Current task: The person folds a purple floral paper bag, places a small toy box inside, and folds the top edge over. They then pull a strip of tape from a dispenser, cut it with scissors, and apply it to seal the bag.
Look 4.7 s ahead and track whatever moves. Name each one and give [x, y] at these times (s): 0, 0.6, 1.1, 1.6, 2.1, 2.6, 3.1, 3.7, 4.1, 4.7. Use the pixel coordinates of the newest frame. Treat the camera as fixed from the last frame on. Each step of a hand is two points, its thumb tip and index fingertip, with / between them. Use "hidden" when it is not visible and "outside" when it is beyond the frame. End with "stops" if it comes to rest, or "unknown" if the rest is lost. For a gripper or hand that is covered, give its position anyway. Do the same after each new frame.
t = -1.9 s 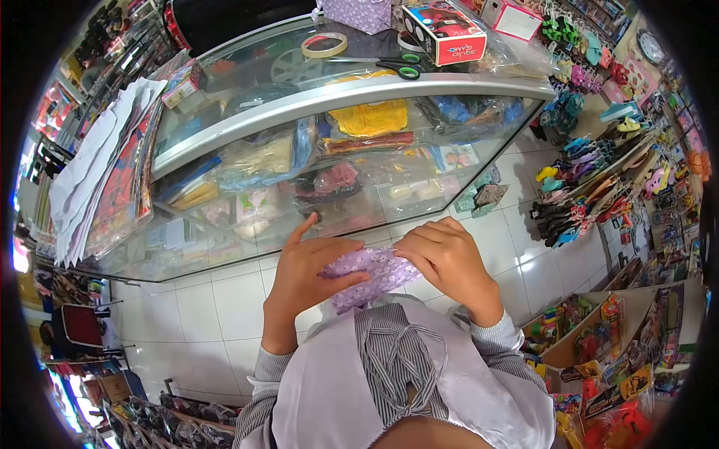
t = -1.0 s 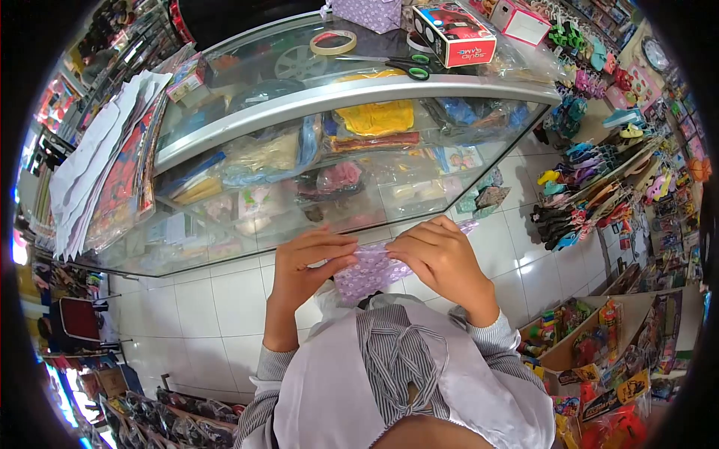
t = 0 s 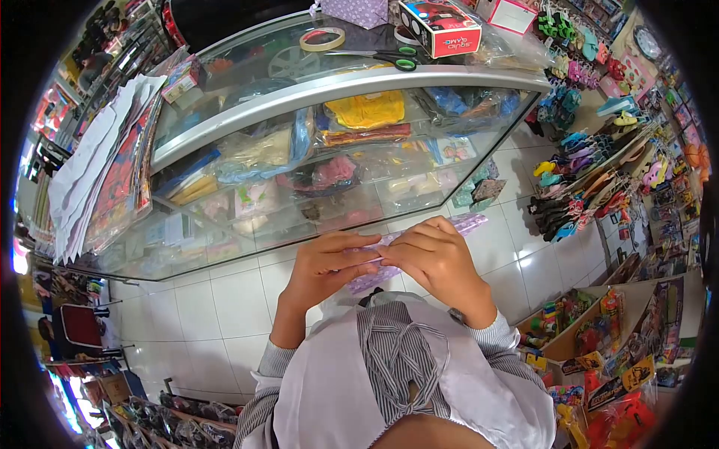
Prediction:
purple floral paper bag: [380, 269] [369, 256] [366, 257] [372, 240] [374, 247] [369, 263] [364, 268] [361, 276] [357, 269] [369, 237]
left hand: [374, 273]/[379, 255] [361, 273]/[352, 244] [347, 281]/[337, 249] [344, 255]/[343, 233] [352, 267]/[348, 230] [344, 269]/[341, 251] [331, 267]/[321, 251] [317, 260]/[307, 245] [305, 246]/[296, 235] [322, 240]/[319, 220]
right hand: [393, 263]/[389, 252] [396, 272]/[387, 248] [398, 290]/[376, 238] [398, 272]/[391, 223] [400, 264]/[401, 226] [402, 272]/[403, 253] [407, 282]/[400, 254] [411, 293]/[402, 256] [416, 291]/[412, 238] [428, 235]/[432, 210]

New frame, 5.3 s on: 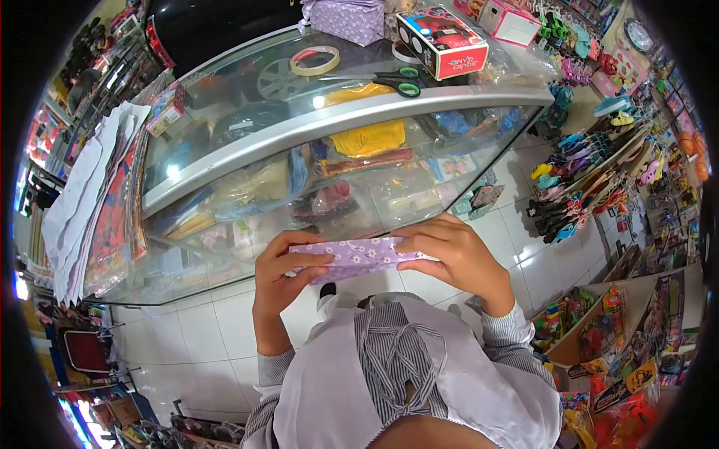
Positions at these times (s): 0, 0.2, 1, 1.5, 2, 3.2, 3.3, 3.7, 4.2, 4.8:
purple floral paper bag: [359, 256] [347, 242] [340, 245] [344, 288] [307, 229] [345, 231] [345, 232] [331, 250] [340, 226] [334, 233]
left hand: [330, 274]/[329, 255] [320, 262]/[321, 242] [318, 255]/[301, 211] [320, 314]/[321, 293] [306, 240]/[303, 224] [342, 248]/[343, 235] [340, 246]/[341, 233] [322, 238]/[328, 212] [324, 236]/[330, 216] [318, 242]/[319, 225]
right hand: [406, 273]/[407, 250] [390, 257]/[388, 237] [391, 240]/[383, 222] [380, 264]/[365, 252] [324, 245]/[316, 215] [348, 252]/[351, 236] [345, 254]/[350, 232] [361, 240]/[361, 230] [355, 239]/[355, 226] [346, 241]/[348, 230]

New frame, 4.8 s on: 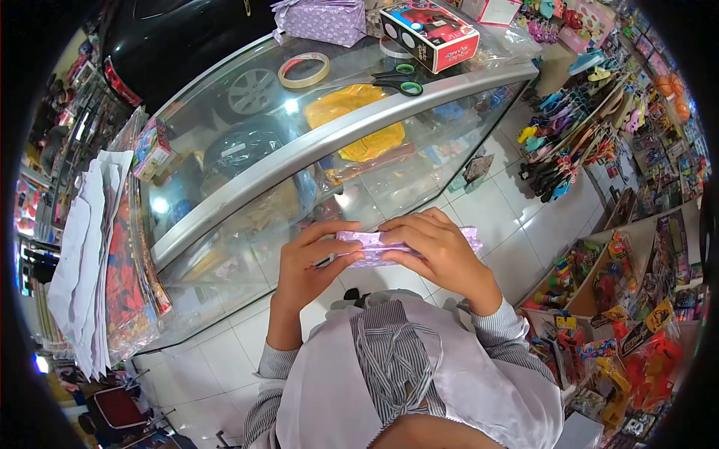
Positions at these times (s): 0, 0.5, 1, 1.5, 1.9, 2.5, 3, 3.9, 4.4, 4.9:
purple floral paper bag: [376, 248] [376, 255] [379, 247] [380, 255] [370, 224] [403, 249] [405, 260] [344, 254] [347, 258] [357, 258]
left hand: [359, 259]/[359, 244] [349, 259]/[348, 242] [341, 252]/[340, 243] [349, 257]/[347, 253] [346, 232]/[344, 218] [382, 235]/[372, 211] [380, 249]/[367, 241] [339, 246]/[318, 220] [336, 244]/[327, 218] [335, 251]/[332, 240]
right hand: [391, 255]/[391, 243] [405, 257]/[405, 247] [410, 250]/[414, 241] [408, 238]/[405, 207] [435, 226]/[446, 180] [421, 243]/[415, 216] [423, 252]/[416, 234] [358, 255]/[351, 225] [351, 244]/[353, 230] [361, 259]/[362, 233]

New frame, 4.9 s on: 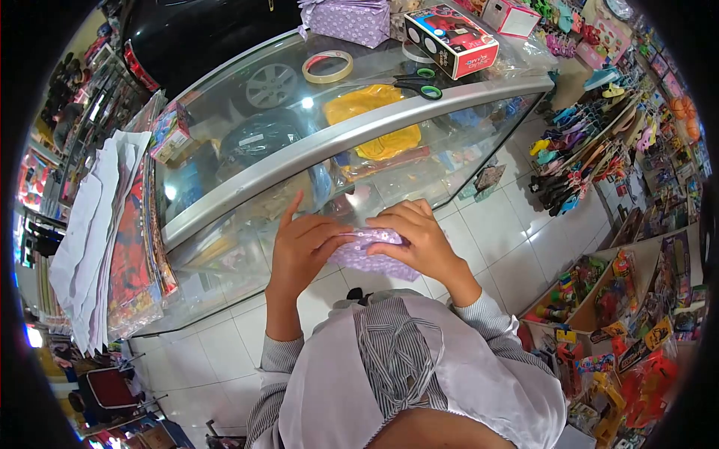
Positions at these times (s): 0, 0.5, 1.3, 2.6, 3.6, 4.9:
purple floral paper bag: [368, 251] [376, 258] [392, 267] [384, 264] [385, 263] [358, 258]
left hand: [348, 242]/[346, 232] [353, 247]/[351, 236] [365, 243]/[369, 235] [386, 248]/[384, 235] [372, 241]/[371, 232] [337, 253]/[337, 239]
right hand: [373, 253]/[376, 227] [391, 256]/[393, 237] [409, 253]/[412, 239] [412, 252]/[409, 236] [409, 241]/[408, 232] [371, 251]/[375, 240]

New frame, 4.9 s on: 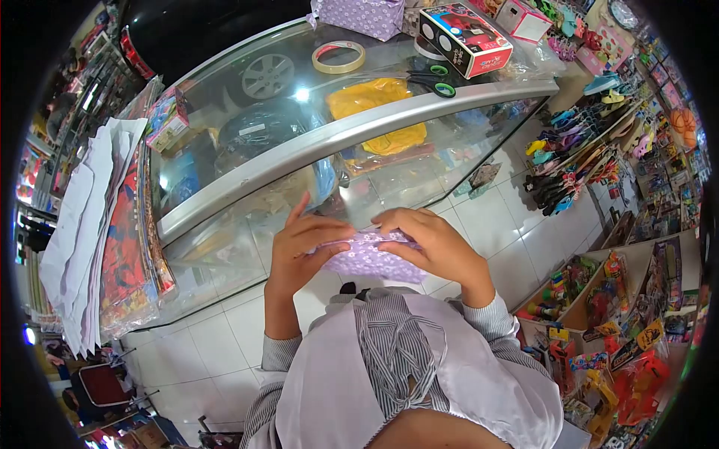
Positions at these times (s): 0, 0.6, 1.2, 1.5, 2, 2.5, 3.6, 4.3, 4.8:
purple floral paper bag: [371, 256] [379, 261] [374, 263] [376, 258] [375, 256] [394, 250] [407, 227] stops
left hand: [348, 250]/[350, 236] [346, 253]/[347, 232] [353, 255]/[358, 240] [345, 244]/[346, 240] [344, 250]/[344, 244] [376, 248]/[371, 241] [398, 254]/[392, 246] [398, 244]/[399, 235] [398, 245]/[399, 224]
right hand: [385, 248]/[389, 238] [392, 257]/[394, 242] [387, 257]/[388, 247] [396, 257]/[400, 245] [407, 253]/[408, 242] [404, 250]/[410, 230] [414, 229]/[420, 210] [415, 245]/[416, 233] [414, 242]/[417, 231]

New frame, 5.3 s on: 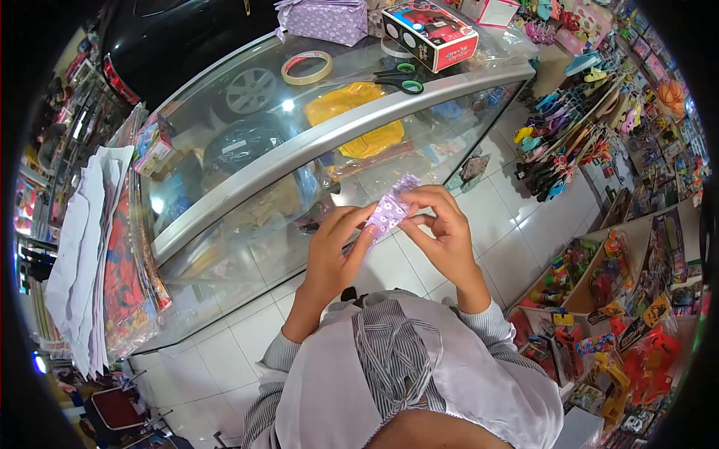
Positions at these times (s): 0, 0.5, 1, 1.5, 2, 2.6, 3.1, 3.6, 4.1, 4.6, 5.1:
purple floral paper bag: [385, 216] [383, 242] [419, 254] [432, 287] [426, 271] [338, 194] [231, 157] [227, 130] [227, 130] [227, 130] [223, 117]
small pink and blue toy box: [154, 146] [154, 146] [154, 146] [154, 146] [154, 146] [154, 146] [154, 146] [144, 138] [178, 101] [358, 142] [287, 189]
left hand: [372, 232]/[373, 208] [387, 242]/[384, 233] [396, 268]/[388, 256] [386, 294]/[382, 281] [354, 278]/[350, 252] [329, 251]/[266, 233] [273, 222]/[254, 219] [163, 138]/[145, 133] [163, 150]/[159, 136] [217, 188]/[210, 153] [218, 155]/[218, 145]
right hand: [402, 228]/[402, 194] [409, 250]/[400, 223] [458, 258]/[461, 229] [466, 266]/[465, 259] [445, 251]/[438, 237] [404, 265]/[401, 223] [280, 146]/[262, 140] [292, 116]/[251, 108] [262, 121]/[254, 86] [398, 172]/[404, 138] [330, 200]/[336, 165]

